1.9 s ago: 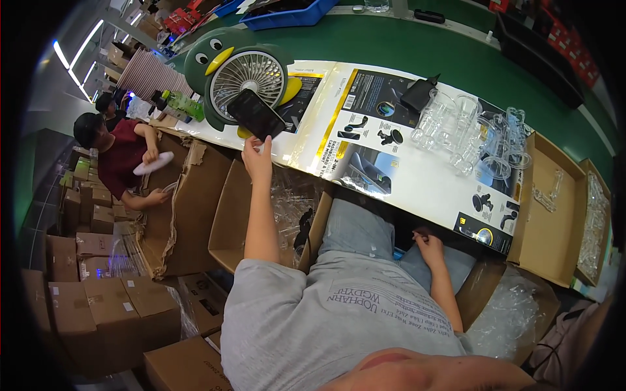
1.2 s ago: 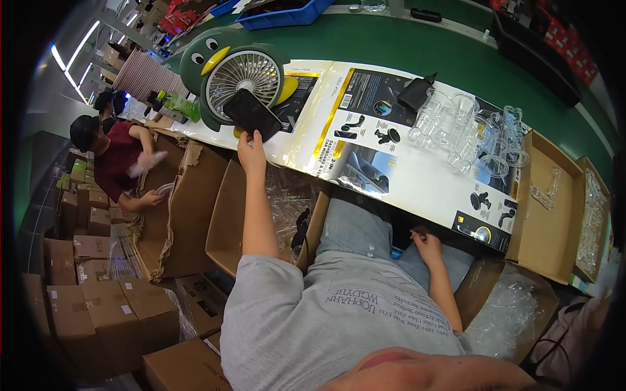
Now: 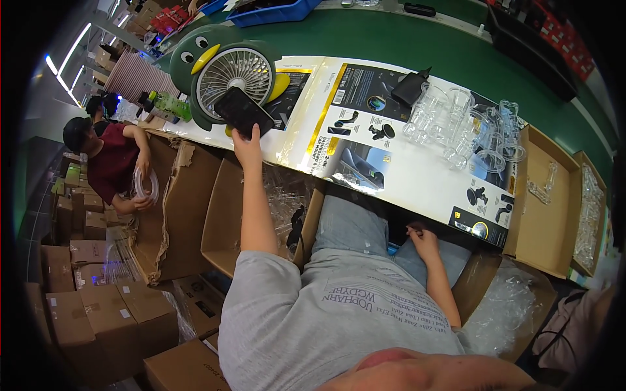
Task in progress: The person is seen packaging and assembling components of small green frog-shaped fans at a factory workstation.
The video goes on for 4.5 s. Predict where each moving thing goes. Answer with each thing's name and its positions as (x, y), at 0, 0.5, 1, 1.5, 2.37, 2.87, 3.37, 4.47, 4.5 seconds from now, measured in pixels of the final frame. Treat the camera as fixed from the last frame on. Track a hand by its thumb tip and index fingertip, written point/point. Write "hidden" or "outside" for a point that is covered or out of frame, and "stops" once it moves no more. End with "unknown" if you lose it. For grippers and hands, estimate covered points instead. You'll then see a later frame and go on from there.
left hand: (254, 125)/(244, 124) (259, 123)/(244, 123) (259, 129)/(243, 127) (258, 112)/(237, 119) (253, 129)/(243, 126) (242, 128)/(240, 126) (249, 123)/(245, 122) stops

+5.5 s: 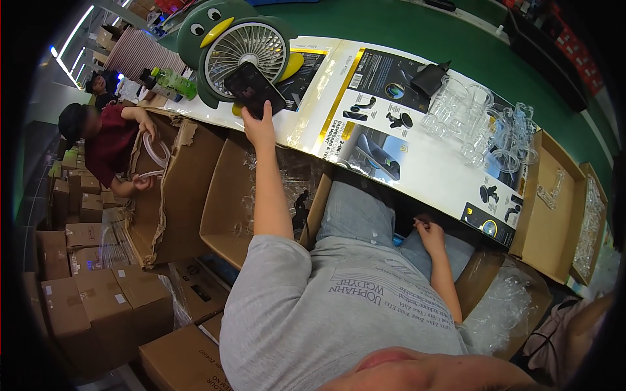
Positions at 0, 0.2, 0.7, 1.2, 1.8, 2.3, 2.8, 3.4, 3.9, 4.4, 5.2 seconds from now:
left hand: (267, 102)/(252, 103) (267, 102)/(252, 103) (260, 103)/(250, 103) (257, 100)/(251, 102) (261, 101)/(253, 103) (251, 106)/(248, 104) (251, 104)/(248, 103) (247, 103)/(245, 103) (267, 87)/(244, 97) (244, 100)/(245, 99) (267, 152)/(262, 151)

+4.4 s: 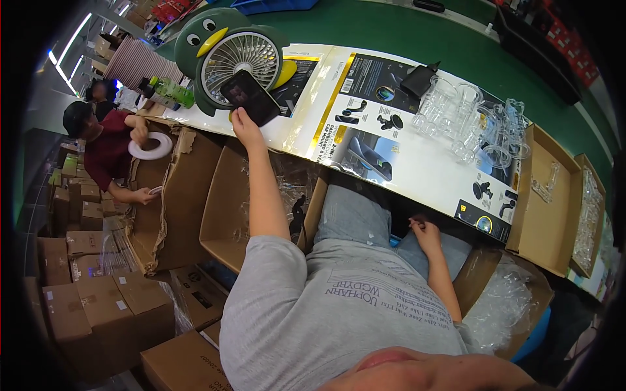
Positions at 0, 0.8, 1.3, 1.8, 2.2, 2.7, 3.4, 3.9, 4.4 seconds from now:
left hand: (240, 107)/(241, 107) (264, 158)/(259, 157) (318, 172)/(315, 166) (326, 157)/(321, 147) (346, 164)/(348, 166) (327, 162)/(337, 169) (338, 171)/(346, 171) (330, 183)/(330, 168) (330, 170)/(326, 154)
right hand: (413, 223)/(412, 220) (411, 222)/(408, 218) (413, 225)/(413, 220) (474, 268)/(484, 261) (479, 266)/(493, 267) (480, 265)/(485, 267) (476, 263)/(485, 261) (478, 261)/(490, 265) (479, 254)/(487, 257)

